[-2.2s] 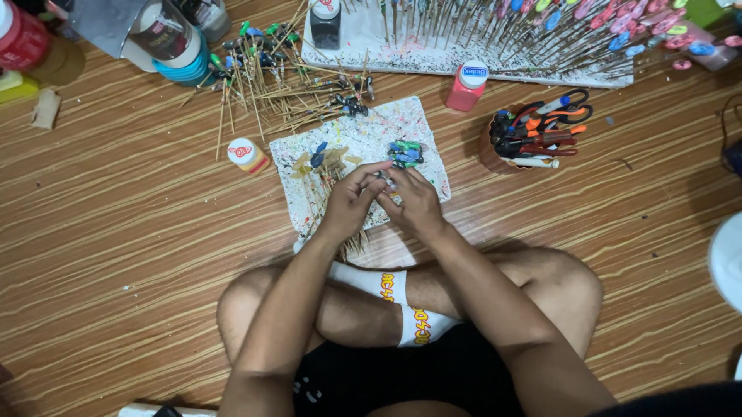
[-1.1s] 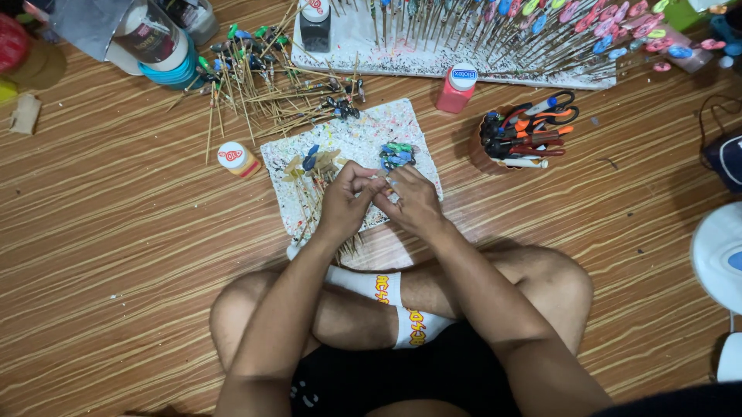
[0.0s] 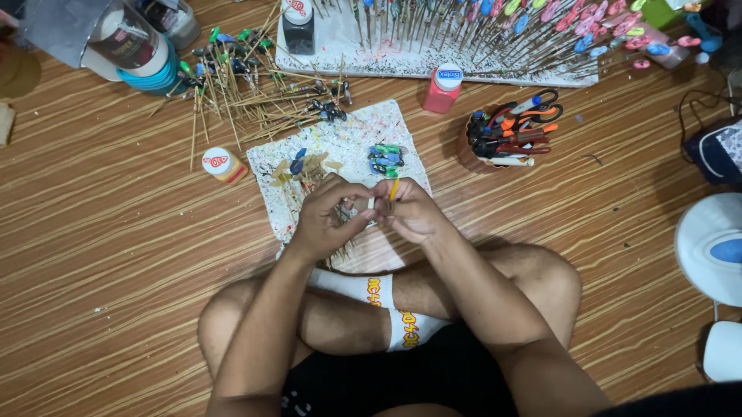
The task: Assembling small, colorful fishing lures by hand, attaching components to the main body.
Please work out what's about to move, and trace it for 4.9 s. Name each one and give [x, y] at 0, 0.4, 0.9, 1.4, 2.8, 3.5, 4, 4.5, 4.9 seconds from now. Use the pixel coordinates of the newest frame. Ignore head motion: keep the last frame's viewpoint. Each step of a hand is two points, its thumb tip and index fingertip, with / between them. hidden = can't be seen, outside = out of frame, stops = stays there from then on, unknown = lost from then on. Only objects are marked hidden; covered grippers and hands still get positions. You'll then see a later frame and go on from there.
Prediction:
small dark lure body: [374, 204] [373, 206] [373, 187] [426, 161] [369, 188] [368, 200] [370, 188] stops
thin yellow craft tool: [393, 192] [386, 193] [388, 176] [435, 160] [396, 189] [390, 208] [404, 193] [399, 191] [404, 186]
left hand: [375, 214]/[370, 197] [375, 218]/[372, 198] [359, 192]/[361, 178] [253, 146]/[258, 143] [376, 195]/[364, 184] [359, 199]/[354, 182] [366, 197]/[365, 187] [364, 192]/[365, 181] [364, 192]/[362, 181]
right hand: [379, 206]/[374, 194] [377, 203]/[373, 195] [377, 186]/[371, 180] [429, 162]/[427, 157] [374, 193]/[376, 185] [378, 196]/[374, 201] [373, 203]/[372, 191] [369, 193]/[366, 182] [370, 200]/[375, 182]

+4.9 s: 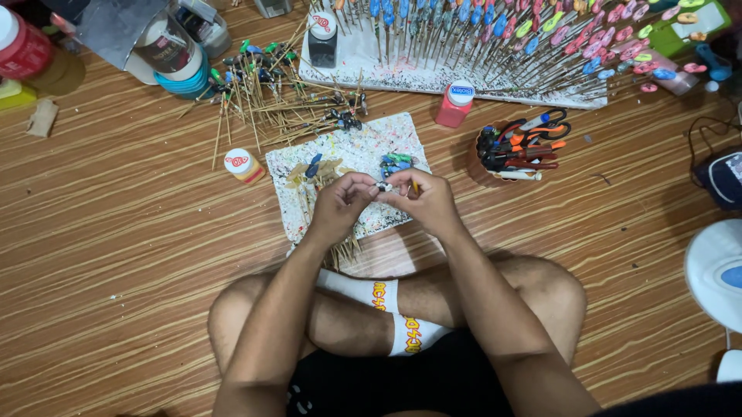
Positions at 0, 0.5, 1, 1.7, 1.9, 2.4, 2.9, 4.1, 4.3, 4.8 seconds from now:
right hand: [382, 200]/[388, 182] [390, 187]/[391, 178] [382, 194]/[376, 180] [381, 196]/[381, 183] [377, 194]/[375, 184] [383, 195]/[381, 187] [385, 196]/[387, 185] [390, 190]/[392, 188] stops

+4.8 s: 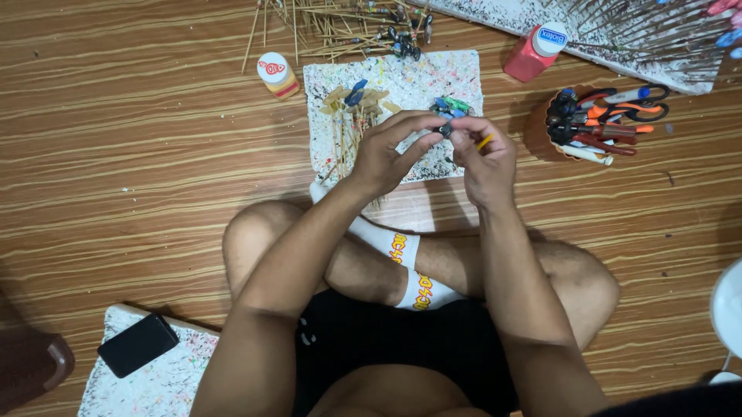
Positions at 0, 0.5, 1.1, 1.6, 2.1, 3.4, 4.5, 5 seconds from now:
thin yellow craft tool: [485, 142] [483, 145] [488, 137] [481, 141] [489, 138] [480, 146] [469, 147] [473, 152]
left hand: [435, 137]/[443, 123] [439, 138]/[445, 131] [434, 136]/[436, 113] [436, 136]/[438, 112] [435, 134]/[441, 118] [434, 136]/[436, 115] [431, 129]/[428, 111] [429, 125]/[427, 110]
right hand: [454, 134]/[455, 123] [453, 129]/[455, 126] [466, 122]/[460, 121] [455, 127]/[454, 120] [464, 124]/[460, 126] [443, 137]/[451, 121] [441, 139]/[442, 135] [437, 136]/[443, 125]

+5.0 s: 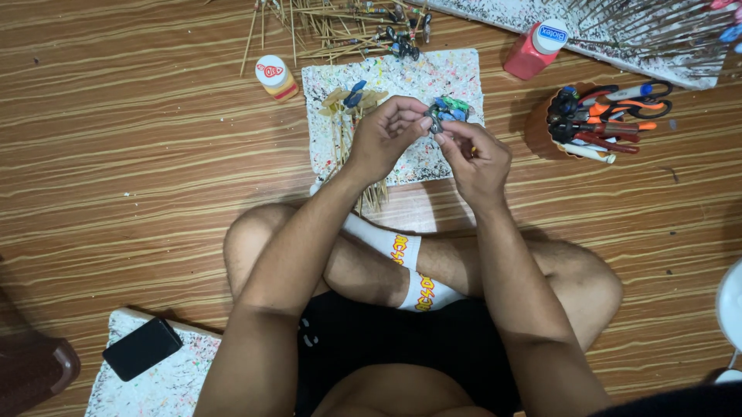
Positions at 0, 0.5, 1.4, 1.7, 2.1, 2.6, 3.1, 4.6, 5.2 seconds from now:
thin yellow craft tool: [473, 151] [472, 146] [445, 129] [448, 126] [444, 129] [442, 129] [442, 129] [449, 125] [445, 57]
left hand: [428, 124]/[426, 109] [428, 124]/[425, 111] [433, 126]/[429, 113] [431, 127]/[428, 109] [433, 131]/[431, 115] [436, 132]/[433, 119] [438, 133]/[435, 122] [365, 72]/[364, 61] [365, 55]/[362, 39]
right hand: [436, 135]/[443, 123] [438, 138]/[445, 129] [443, 137]/[443, 114] [447, 133]/[448, 114] [442, 135]/[445, 118] [441, 137]/[442, 120] [442, 134]/[443, 119] [448, 133]/[448, 119] [445, 67]/[441, 52]

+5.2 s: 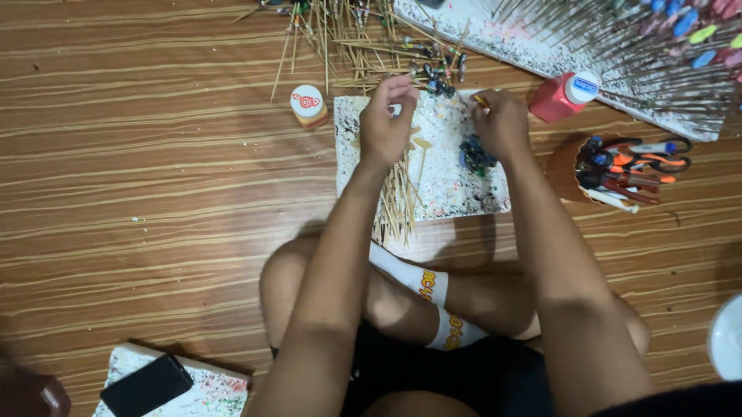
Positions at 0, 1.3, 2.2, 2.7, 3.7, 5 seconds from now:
thin yellow craft tool: [480, 102] [501, 149] [516, 183] [497, 181] [496, 187] [484, 192]
dark lure body on a bamboo skewer: hidden [476, 125] [493, 170] [489, 175] [486, 180] [482, 191]
left hand: [416, 98]/[412, 82] [484, 150]/[483, 126] [487, 180]/[488, 156] [486, 184]/[490, 163] [488, 191]/[502, 169] [475, 194]/[494, 184]
right hand: [480, 111]/[477, 97] [475, 149]/[492, 121] [506, 179]/[507, 175] [506, 181]/[500, 181] [495, 196]/[499, 178] [493, 200]/[487, 196]

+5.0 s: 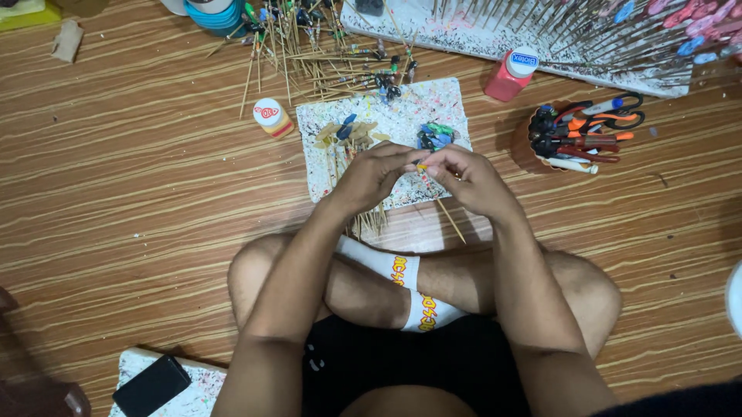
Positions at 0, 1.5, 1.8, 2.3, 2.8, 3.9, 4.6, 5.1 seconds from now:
thin yellow craft tool: [423, 167] [434, 155] hidden hidden hidden [449, 155] [445, 165] [436, 165]
dark lure body on a bamboo skewer: [419, 166] [423, 156] [426, 163] [414, 148] [418, 157] [417, 154] [424, 170] [423, 172]
left hand: [410, 169]/[425, 156] [425, 163]/[428, 143] [428, 170]/[439, 147] [416, 155]/[413, 142] [419, 167]/[412, 155] [415, 154]/[408, 155] [430, 179]/[428, 165] [431, 185]/[427, 167]
right hand: [432, 173]/[426, 170] [430, 156]/[432, 147] [431, 159]/[432, 156] [412, 165]/[417, 140] [415, 163]/[412, 153] [417, 163]/[437, 123] [428, 175]/[428, 166] [427, 175]/[424, 165]

